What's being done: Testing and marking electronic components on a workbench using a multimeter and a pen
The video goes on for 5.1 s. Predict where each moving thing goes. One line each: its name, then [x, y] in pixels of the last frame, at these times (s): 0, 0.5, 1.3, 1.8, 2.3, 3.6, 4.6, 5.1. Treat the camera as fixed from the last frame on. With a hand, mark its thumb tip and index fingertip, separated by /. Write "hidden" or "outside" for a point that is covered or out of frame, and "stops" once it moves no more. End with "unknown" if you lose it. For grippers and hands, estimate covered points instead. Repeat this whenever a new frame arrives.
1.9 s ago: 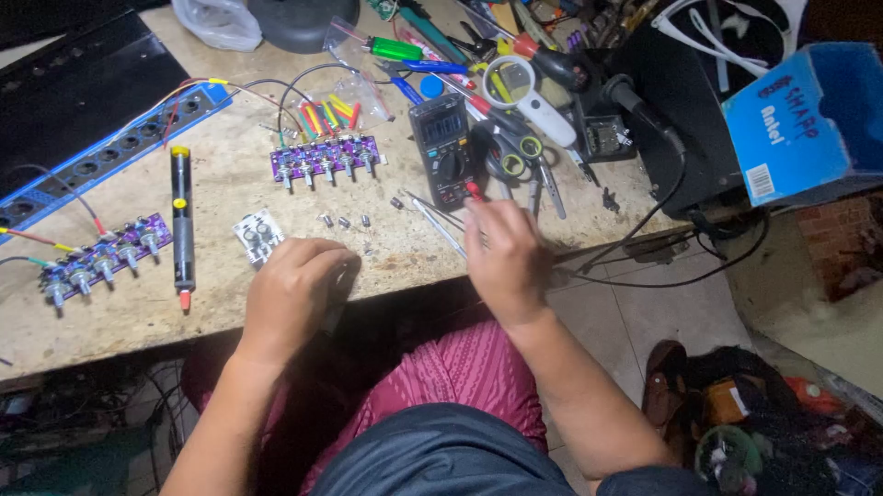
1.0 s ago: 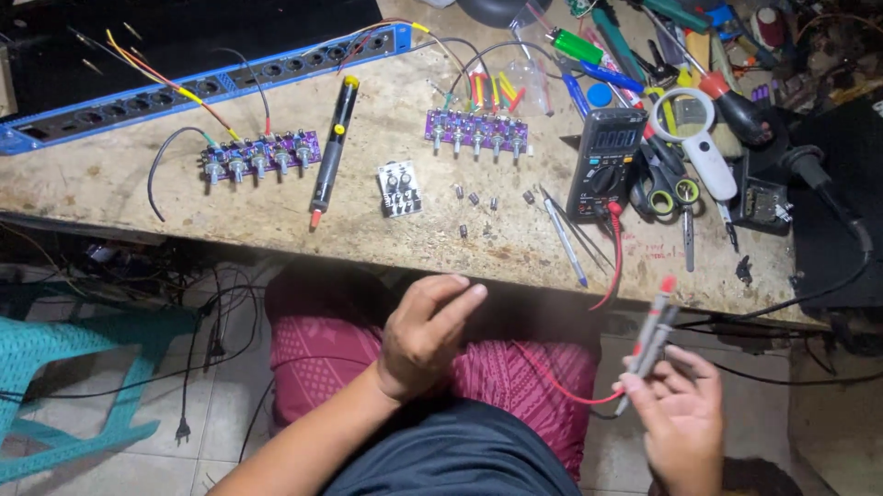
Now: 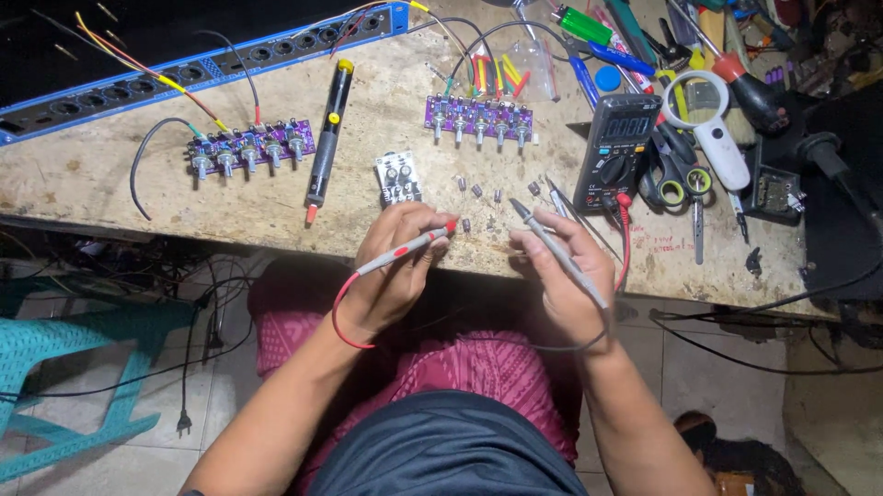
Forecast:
black and grey multimeter probe: [557, 252] [555, 234] stops
right hand: [525, 242]/[534, 215] [508, 230]/[509, 226] stops

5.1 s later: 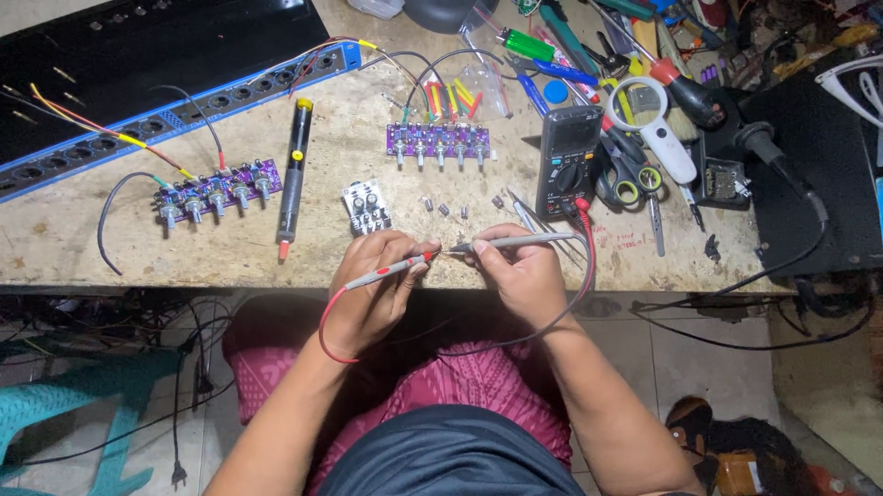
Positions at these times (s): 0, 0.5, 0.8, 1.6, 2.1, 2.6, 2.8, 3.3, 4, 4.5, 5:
red and grey multimeter probe: [389, 270] [386, 270] [384, 271] [384, 269] [384, 269] [393, 272] [388, 276] [471, 314] [511, 227] stops
black and grey multimeter probe: [516, 241] [515, 242] [512, 242] [506, 241] [508, 240] [526, 242] [535, 255] [496, 309] [530, 253] [527, 245] [527, 245]
white pen-like tool with blue end: [524, 216] [524, 216] [524, 216] [524, 216] [524, 216] [524, 216] [524, 216] [524, 216] [524, 216] [546, 244] [553, 242]
small dark capacitor: [428, 204] [428, 204] [428, 204] [428, 204] [428, 204] [428, 204] [428, 204] [428, 204] [428, 235] [428, 261] [424, 292]
left hand: [428, 265]/[425, 249] [429, 265]/[424, 250] [428, 265]/[423, 251] [425, 266]/[425, 251] [429, 266]/[424, 251] [421, 254]/[414, 242] [419, 254]/[412, 240] [476, 273]/[476, 261] [425, 192]/[419, 204] [435, 273]/[425, 265] [424, 299]/[416, 291]
right hand: [474, 243]/[471, 237] [476, 244]/[473, 238] [474, 244]/[471, 238] [474, 247]/[472, 238] [475, 246]/[473, 237] [491, 237]/[488, 229] [503, 239]/[500, 228] [475, 314]/[470, 296] [539, 248]/[529, 235] [549, 278]/[556, 267] [573, 262]/[566, 247]

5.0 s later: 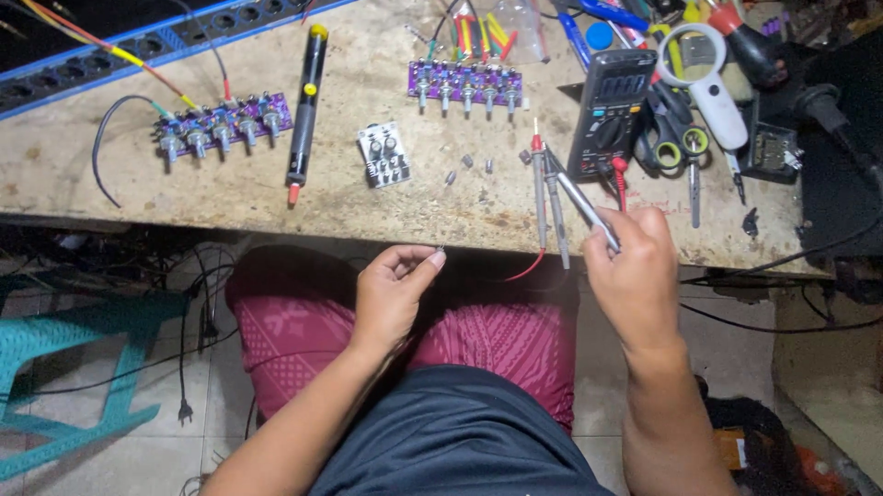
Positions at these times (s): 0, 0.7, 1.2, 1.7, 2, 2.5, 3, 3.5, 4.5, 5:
white pen-like tool with blue end: [585, 204] [529, 235] [473, 261] [472, 247] [506, 227] [469, 271] [480, 262] [463, 269] [474, 262] [474, 263]
right hand: [604, 228]/[597, 211] [566, 263]/[554, 232] [499, 278]/[491, 257] [502, 265]/[491, 247] [533, 258]/[516, 243] [479, 250]/[468, 235] [472, 254]/[479, 245] [455, 258]/[462, 248] [462, 256]/[464, 249] [462, 257]/[465, 250]

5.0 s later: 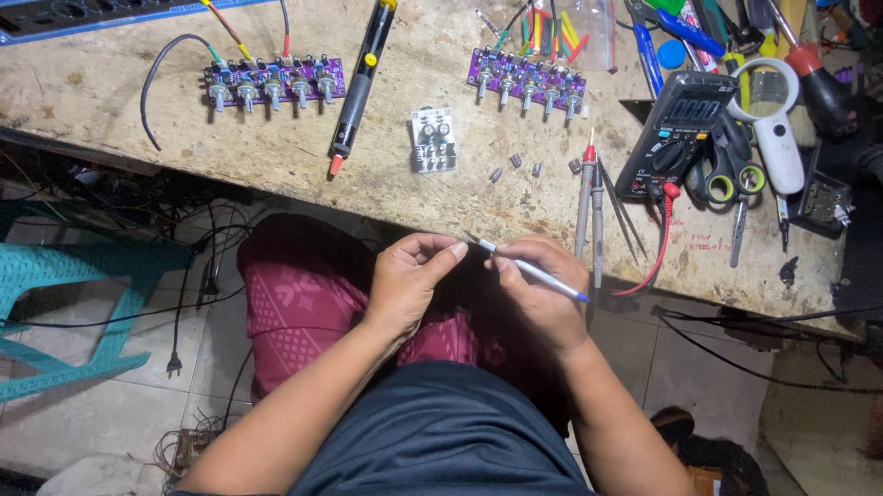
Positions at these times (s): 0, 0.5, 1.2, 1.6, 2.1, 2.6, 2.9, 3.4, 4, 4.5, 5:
left hand: [463, 248]/[455, 237] [462, 246]/[456, 240] [459, 247]/[446, 246] [457, 248]/[432, 251] [458, 246]/[429, 254] [458, 245]/[429, 252] [457, 245]/[429, 253] [463, 248]/[430, 254] [460, 249]/[426, 254] [457, 247]/[423, 249] [450, 240]/[427, 246]

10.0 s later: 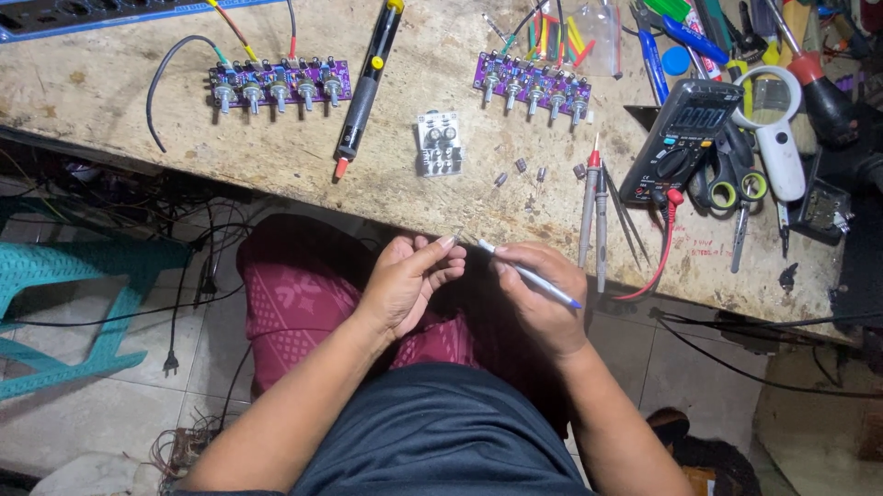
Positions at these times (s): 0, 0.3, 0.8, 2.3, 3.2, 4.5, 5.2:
white pen-like tool with blue end: [530, 274] [530, 277] [529, 274] [533, 279] [554, 282] [543, 299] [555, 303]
left hand: [451, 239]/[437, 243] [453, 239]/[430, 245] [453, 237]/[427, 242] [462, 253]/[422, 251] [464, 253]/[443, 243] [463, 242]/[476, 252] [462, 242]/[479, 255]
right hand: [497, 265]/[499, 256] [494, 268]/[497, 260] [496, 266]/[498, 259] [499, 270]/[501, 264] [521, 268]/[527, 257] [499, 284]/[504, 273] [510, 281]/[518, 275]

